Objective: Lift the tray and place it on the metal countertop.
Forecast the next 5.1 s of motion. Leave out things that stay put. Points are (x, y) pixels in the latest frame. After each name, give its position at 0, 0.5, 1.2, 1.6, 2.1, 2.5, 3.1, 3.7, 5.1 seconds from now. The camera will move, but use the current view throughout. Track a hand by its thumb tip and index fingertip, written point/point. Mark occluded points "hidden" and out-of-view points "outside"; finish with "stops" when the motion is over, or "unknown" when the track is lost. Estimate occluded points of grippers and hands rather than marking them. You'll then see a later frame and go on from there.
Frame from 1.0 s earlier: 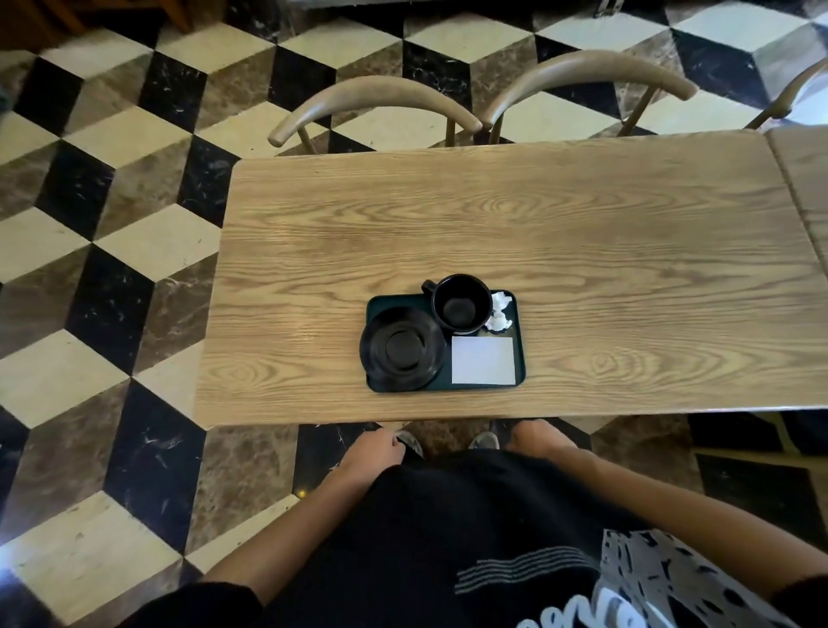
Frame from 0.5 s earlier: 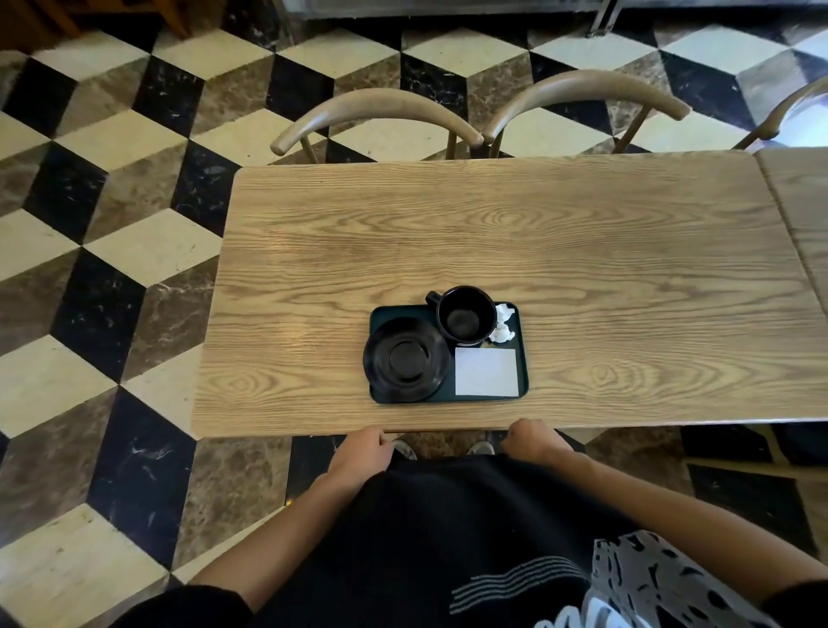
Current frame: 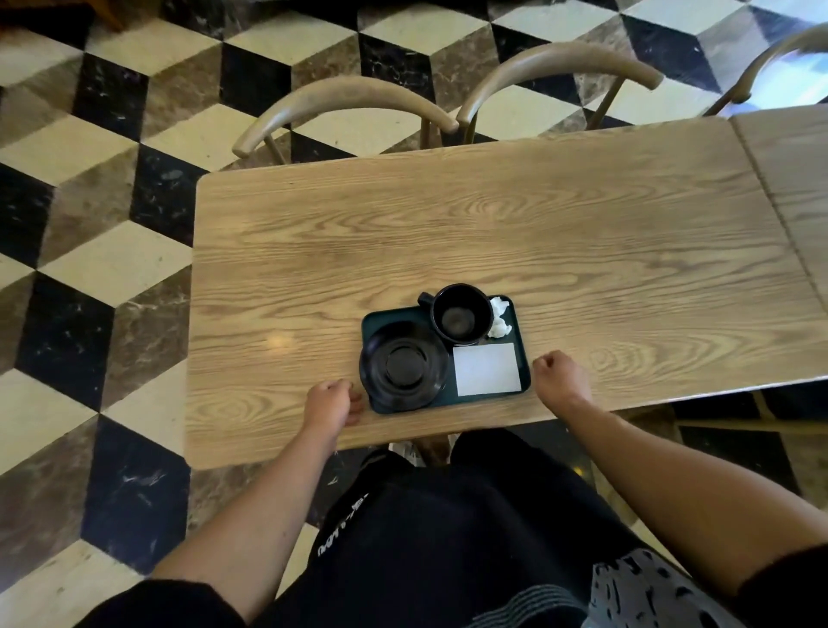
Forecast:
dark green tray with cup, saucer and napkins: (445, 354) (446, 355) (446, 359) (416, 373) (307, 431) (188, 497) (37, 473) outside outside
left hand: (346, 384)/(356, 388) (357, 356)/(367, 357) (360, 361)/(366, 364) (329, 396)/(336, 397) (210, 488)/(226, 486) (72, 576)/(87, 569) outside outside outside
right hand: (544, 362)/(540, 371) (526, 333)/(519, 353) (520, 336)/(511, 338) (486, 332)/(477, 338) (368, 366)/(360, 375) (249, 415)/(246, 418) (102, 390)/(113, 388) (44, 274)/(46, 276) outside

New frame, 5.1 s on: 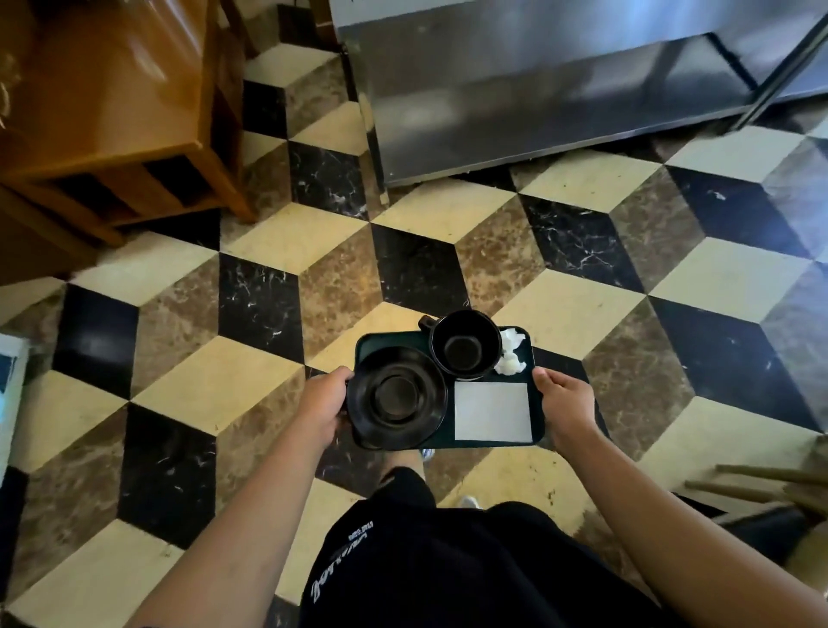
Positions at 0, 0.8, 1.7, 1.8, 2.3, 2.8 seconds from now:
dark green tray with cup, saucer and napkins: (448, 388) (420, 154) outside outside outside outside
left hand: (353, 370)/(357, 377) (348, 134)/(354, 139) outside outside outside outside
right hand: (535, 365)/(525, 367) (493, 140)/(484, 140) outside outside outside outside

